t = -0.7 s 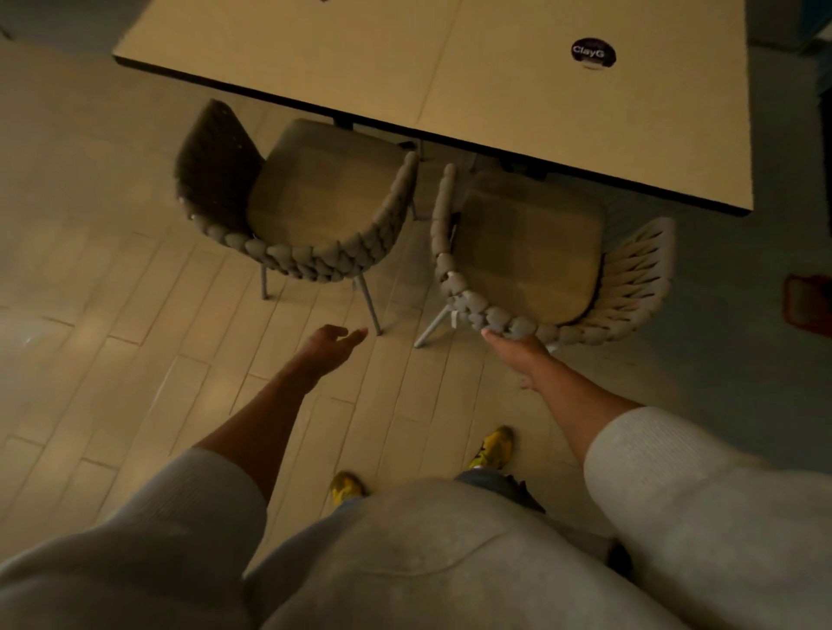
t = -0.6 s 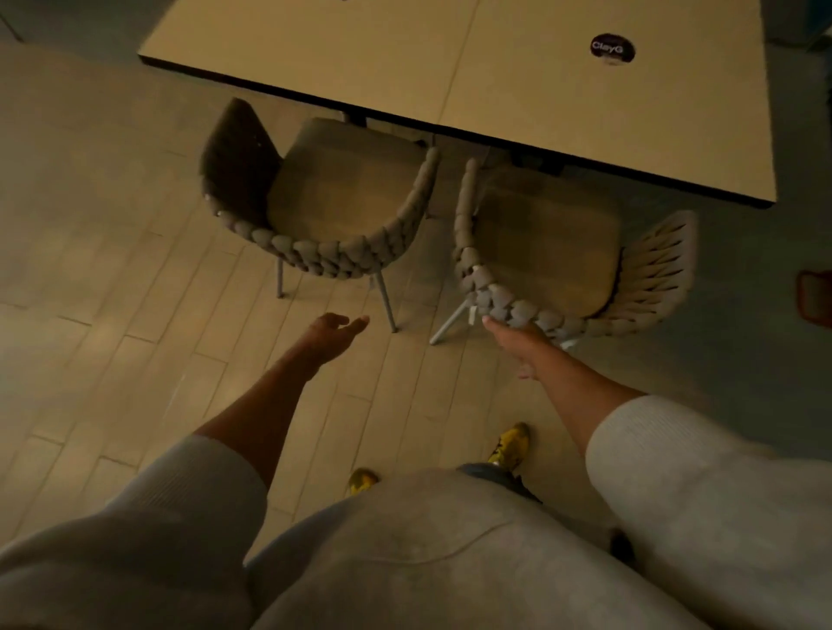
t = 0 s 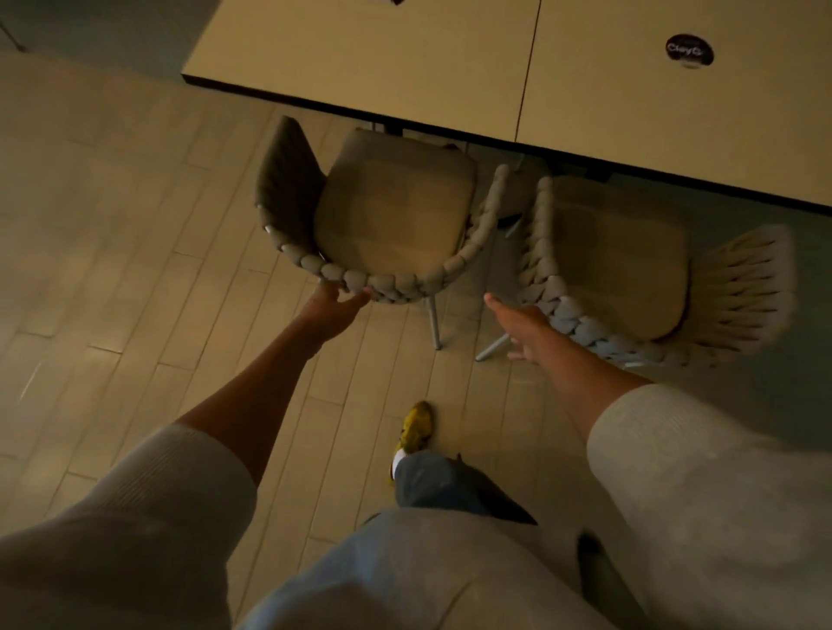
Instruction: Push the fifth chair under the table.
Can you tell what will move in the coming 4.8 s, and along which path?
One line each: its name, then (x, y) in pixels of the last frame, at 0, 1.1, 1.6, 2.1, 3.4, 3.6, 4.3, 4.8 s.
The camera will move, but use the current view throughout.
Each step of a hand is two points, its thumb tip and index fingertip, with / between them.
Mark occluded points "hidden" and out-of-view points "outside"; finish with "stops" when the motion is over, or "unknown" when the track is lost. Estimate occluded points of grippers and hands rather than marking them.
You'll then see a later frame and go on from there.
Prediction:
gray woven-back chair: (387, 216) (371, 222) (360, 239) (364, 226) (355, 230) (355, 230) (360, 228) (360, 220)
left hand: (373, 286)/(342, 273) (286, 206)/(267, 188) unknown
right hand: (484, 292)/(514, 311) (441, 258)/(486, 264) (438, 266)/(481, 267) (434, 266)/(481, 265) (418, 274)/(465, 268) (418, 276)/(464, 269) (424, 270)/(467, 267) (419, 242)/(472, 248)

